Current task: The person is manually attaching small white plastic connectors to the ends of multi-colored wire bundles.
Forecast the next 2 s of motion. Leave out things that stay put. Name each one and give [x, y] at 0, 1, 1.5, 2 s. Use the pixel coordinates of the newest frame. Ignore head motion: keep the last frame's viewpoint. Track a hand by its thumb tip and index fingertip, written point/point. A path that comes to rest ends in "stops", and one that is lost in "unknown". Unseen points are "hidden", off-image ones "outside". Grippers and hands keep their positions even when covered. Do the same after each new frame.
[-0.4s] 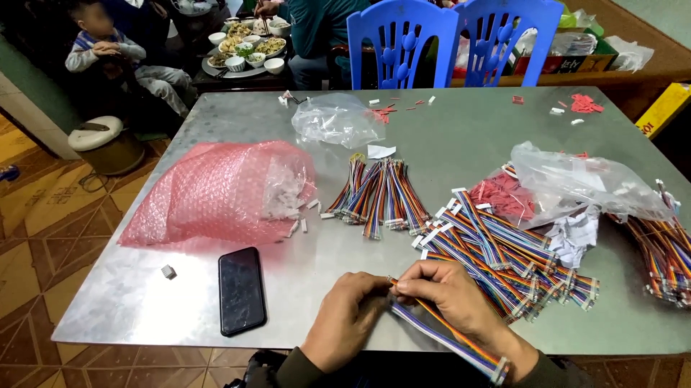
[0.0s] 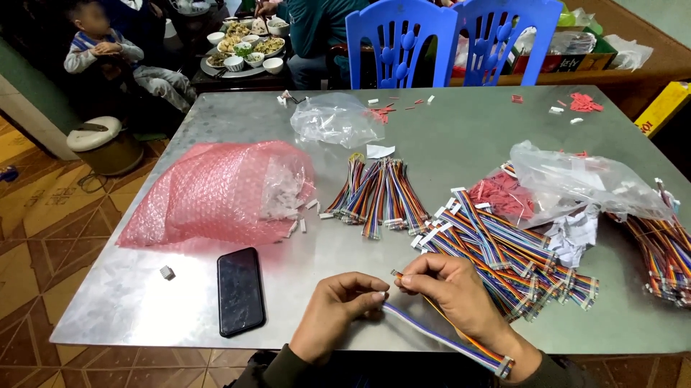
multi-colored wire bundle with white connector: [447, 332] [428, 342] [427, 341] [430, 332]
left hand: [383, 296]/[386, 289] [376, 280]/[377, 277] [384, 292]/[385, 280] [384, 290]/[381, 279]
right hand: [401, 279]/[402, 286] [391, 291]/[392, 299] [397, 289]/[396, 299] [392, 288]/[389, 296]

